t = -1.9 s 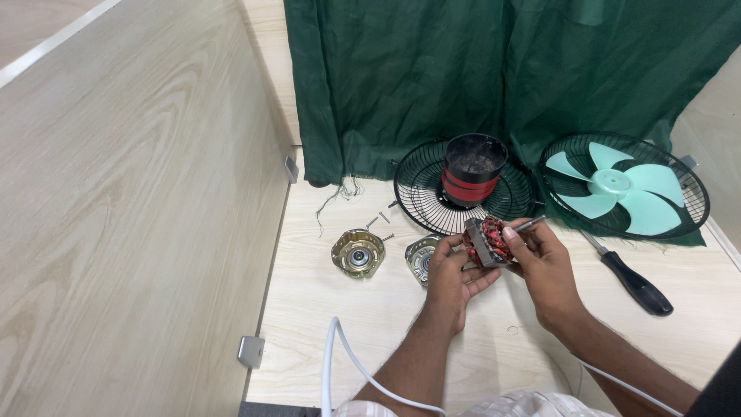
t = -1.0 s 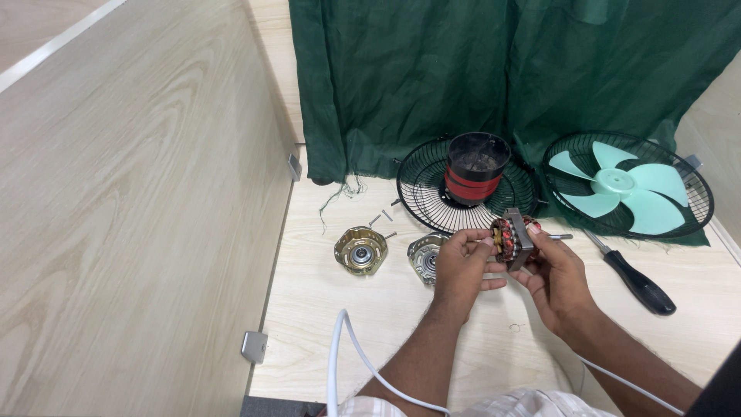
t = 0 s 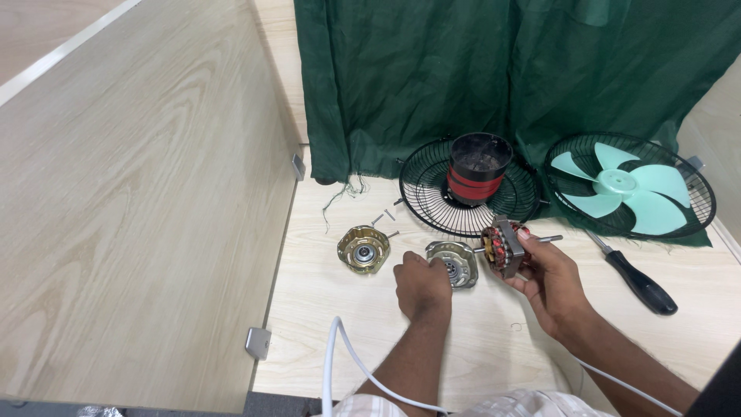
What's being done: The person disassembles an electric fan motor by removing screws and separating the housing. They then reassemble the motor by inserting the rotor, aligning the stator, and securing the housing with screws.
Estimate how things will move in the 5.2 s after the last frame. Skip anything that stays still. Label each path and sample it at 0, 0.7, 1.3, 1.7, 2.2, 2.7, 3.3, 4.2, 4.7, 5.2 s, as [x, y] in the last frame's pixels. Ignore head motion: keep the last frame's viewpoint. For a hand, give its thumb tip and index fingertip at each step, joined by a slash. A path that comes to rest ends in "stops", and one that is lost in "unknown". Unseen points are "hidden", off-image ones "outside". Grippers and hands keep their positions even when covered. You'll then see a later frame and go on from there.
stator with red windings: [506, 248] [504, 253] [499, 247] [503, 254] [527, 263] [532, 266] [536, 265] [528, 246] [529, 239] [520, 231]
rotor with steel shaft: [500, 247] [497, 254] [464, 268] [476, 262] [519, 247] [502, 252] [505, 251] [502, 242] [507, 234] [526, 229]
silver motor end cover: [454, 266] [471, 294] [462, 286] [468, 280] [499, 228] [471, 251] [458, 284] [433, 277] stops
left hand: [437, 261]/[425, 267] [452, 261]/[447, 271] [442, 260]/[436, 266] [458, 257]/[460, 249] [510, 236]/[504, 211] [462, 232]/[464, 230] [439, 265]/[439, 263] [515, 259]/[499, 229] [512, 246]/[501, 225] [496, 233]/[501, 231]
right hand: [526, 234]/[513, 241] [523, 244]/[514, 240] [513, 240]/[508, 230] [518, 241]/[519, 226] [545, 245]/[526, 245] [548, 256]/[529, 249] [555, 253]/[529, 249] [546, 237]/[552, 226] [547, 232]/[535, 230] [535, 227]/[531, 214]

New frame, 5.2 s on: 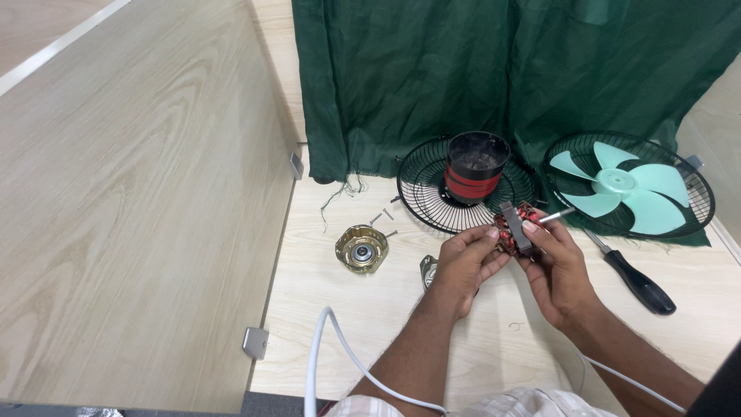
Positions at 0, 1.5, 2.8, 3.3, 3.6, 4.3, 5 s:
stator with red windings: [518, 231] [514, 235] [518, 234] [519, 241] [518, 244] [515, 248] [504, 246]
rotor with steel shaft: [523, 228] [518, 234] [513, 237] [512, 241] [514, 244] [513, 247] [517, 237]
silver motor end cover: [431, 273] [431, 273] [431, 273] [431, 273] [431, 273] [483, 261] [491, 266]
left hand: [494, 232]/[498, 230] [486, 227]/[494, 228] [495, 241]/[490, 237] [497, 249]/[494, 240] [463, 252]/[454, 239] [470, 243]/[464, 256] [477, 242]/[459, 242]
right hand: [533, 226]/[529, 213] [546, 221]/[528, 224] [551, 220]/[524, 223] [551, 228]/[526, 229] [553, 232]/[526, 231] [551, 231]/[529, 235] [534, 223]/[519, 231]

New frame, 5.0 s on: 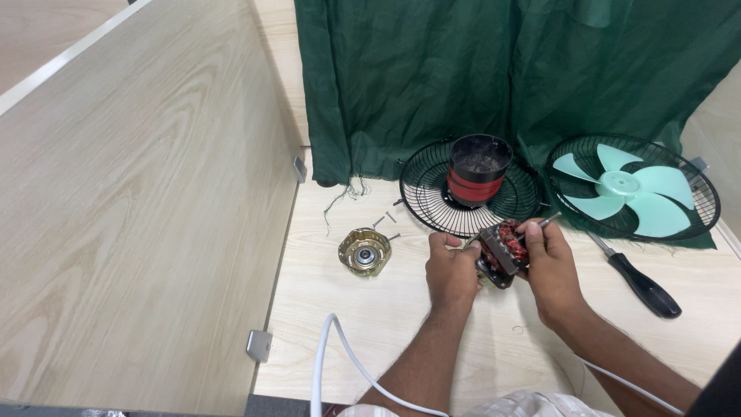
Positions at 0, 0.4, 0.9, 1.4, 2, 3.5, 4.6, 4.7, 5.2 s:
stator with red windings: [505, 248] [492, 249] [487, 250] [495, 250] [484, 242] [497, 270] [438, 291] [438, 288] [456, 277]
rotor with steel shaft: [518, 239] [500, 238] [493, 240] [500, 227] [479, 233] [503, 268] [441, 287] [440, 286] [461, 275]
silver motor end cover: [492, 268] [487, 274] [480, 271] [491, 274] [487, 268] [497, 294] [433, 314] [433, 312] [450, 299]
left hand: [477, 245]/[459, 244] [461, 255]/[461, 244] [448, 246]/[467, 245] [485, 227]/[478, 235] [460, 213]/[466, 220] [500, 258]/[486, 257] [434, 278]/[429, 275] [433, 273]/[432, 273] [454, 263]/[449, 259]
right hand: [534, 224]/[520, 233] [504, 231]/[502, 233] [501, 228]/[496, 232] [503, 229]/[502, 219] [475, 280]/[491, 223] [513, 260]/[500, 253] [450, 241]/[438, 239] [446, 240]/[433, 246] [454, 312]/[470, 251]

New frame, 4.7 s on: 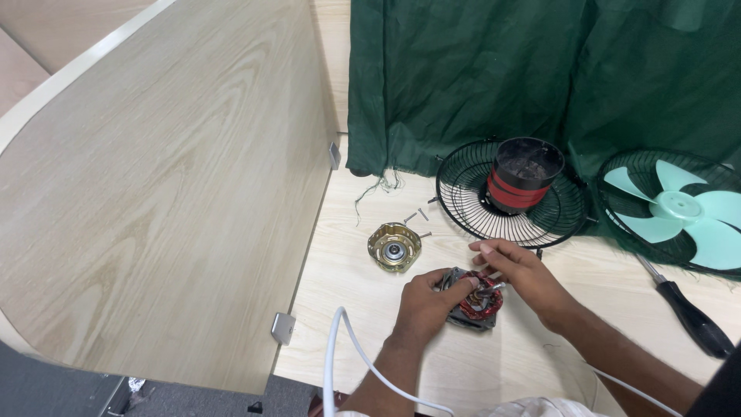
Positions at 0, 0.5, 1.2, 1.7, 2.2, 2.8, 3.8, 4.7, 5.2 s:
stator with red windings: [476, 298] [495, 288] [514, 290] [518, 293] [521, 291] [523, 292] [527, 301] stops
rotor with steel shaft: [479, 295] [501, 287] [517, 287] [522, 289] [526, 287] [527, 286] hidden hidden hidden
silver motor end cover: [470, 322] [487, 310] [508, 313] [504, 312] [497, 302] [497, 297] [521, 314] stops
gold motor end cover: [395, 248] [395, 248] [395, 248] [395, 248] [395, 249] [447, 258] [528, 263] [553, 280] [539, 280]
left hand: [474, 282]/[470, 281] [496, 274]/[489, 268] [510, 274]/[500, 262] [499, 265]/[477, 256] [391, 256]/[375, 273] [431, 249]/[427, 240] [571, 256]/[521, 240] [594, 246]/[564, 259] [537, 218]/[523, 240]
right hand: [489, 248]/[472, 252] [490, 324]/[510, 261] [537, 278]/[519, 277] [543, 287]/[524, 278] [549, 285]/[526, 285] [550, 282]/[525, 281] [554, 284]/[527, 287] [553, 288]/[527, 287] [551, 290]/[525, 290]

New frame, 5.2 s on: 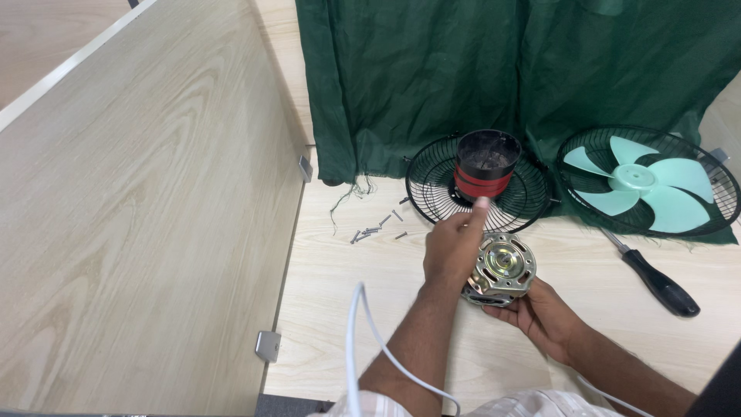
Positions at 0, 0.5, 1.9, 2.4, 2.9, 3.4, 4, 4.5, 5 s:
stator with red windings: [492, 287] [485, 290] [478, 290] [477, 292] [436, 281] [441, 255] [458, 245] [460, 261] [466, 254]
rotor with steel shaft: hidden hidden [489, 272] [486, 267] [447, 265] [462, 273] [481, 295] [480, 308] [482, 305]
silver motor end cover: [489, 299] [483, 301] [475, 306] [475, 307] [438, 295] [428, 244] [456, 234] [457, 249] [459, 243]
gold motor end cover: [502, 263] [492, 262] [484, 277] [481, 275] [438, 266] [449, 265] [462, 261] [463, 276] [474, 272]
left hand: [485, 204]/[479, 226] [448, 236]/[471, 256] [457, 253]/[473, 259] [467, 257]/[459, 261] [431, 242]/[429, 245] [451, 248]/[438, 234] [477, 278]/[441, 226] [480, 301]/[436, 240] [393, 257]/[375, 250]
right hand: [512, 270]/[490, 274] [509, 270]/[484, 276] [516, 259]/[486, 269] [517, 258]/[481, 271] [468, 256]/[453, 269] [484, 262]/[475, 255] [496, 277]/[493, 245] [495, 293]/[496, 256] [501, 289]/[498, 265]

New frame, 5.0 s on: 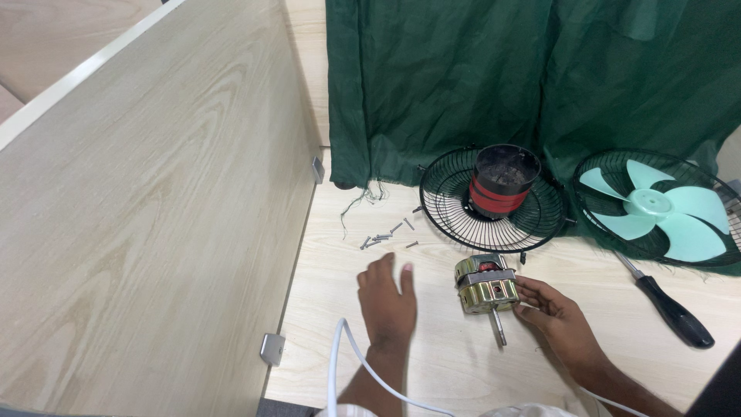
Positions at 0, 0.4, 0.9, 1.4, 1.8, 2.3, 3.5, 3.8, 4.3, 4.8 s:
stator with red windings: [485, 277] [485, 277] [485, 277] [485, 277] [485, 277] [485, 277] [485, 277] [485, 277] [518, 272] [519, 272]
gold motor end cover: [487, 294] [487, 294] [487, 294] [487, 294] [487, 294] [487, 294] [487, 294] [487, 294] [518, 294] [521, 291]
small steel screw: [365, 243] [365, 243] [364, 239] [518, 255] [515, 266] [521, 264] [521, 284] [525, 280] [523, 293] [526, 292]
left hand: [411, 267]/[391, 259] [370, 249]/[358, 243] [357, 241]/[359, 243] [509, 248]/[512, 246] [507, 251]/[505, 270] [512, 253]/[515, 278] [519, 270]/[507, 289] [501, 257]/[495, 281] [511, 246]/[500, 253] [512, 248]/[498, 253]
right hand: [519, 310]/[515, 284] [528, 297]/[517, 279] [532, 288]/[519, 278] [537, 246]/[522, 264] [532, 269]/[528, 259] [539, 269]/[536, 261] [530, 292]/[521, 276] [530, 291]/[527, 282] [530, 303]/[526, 296] [534, 305]/[530, 293]

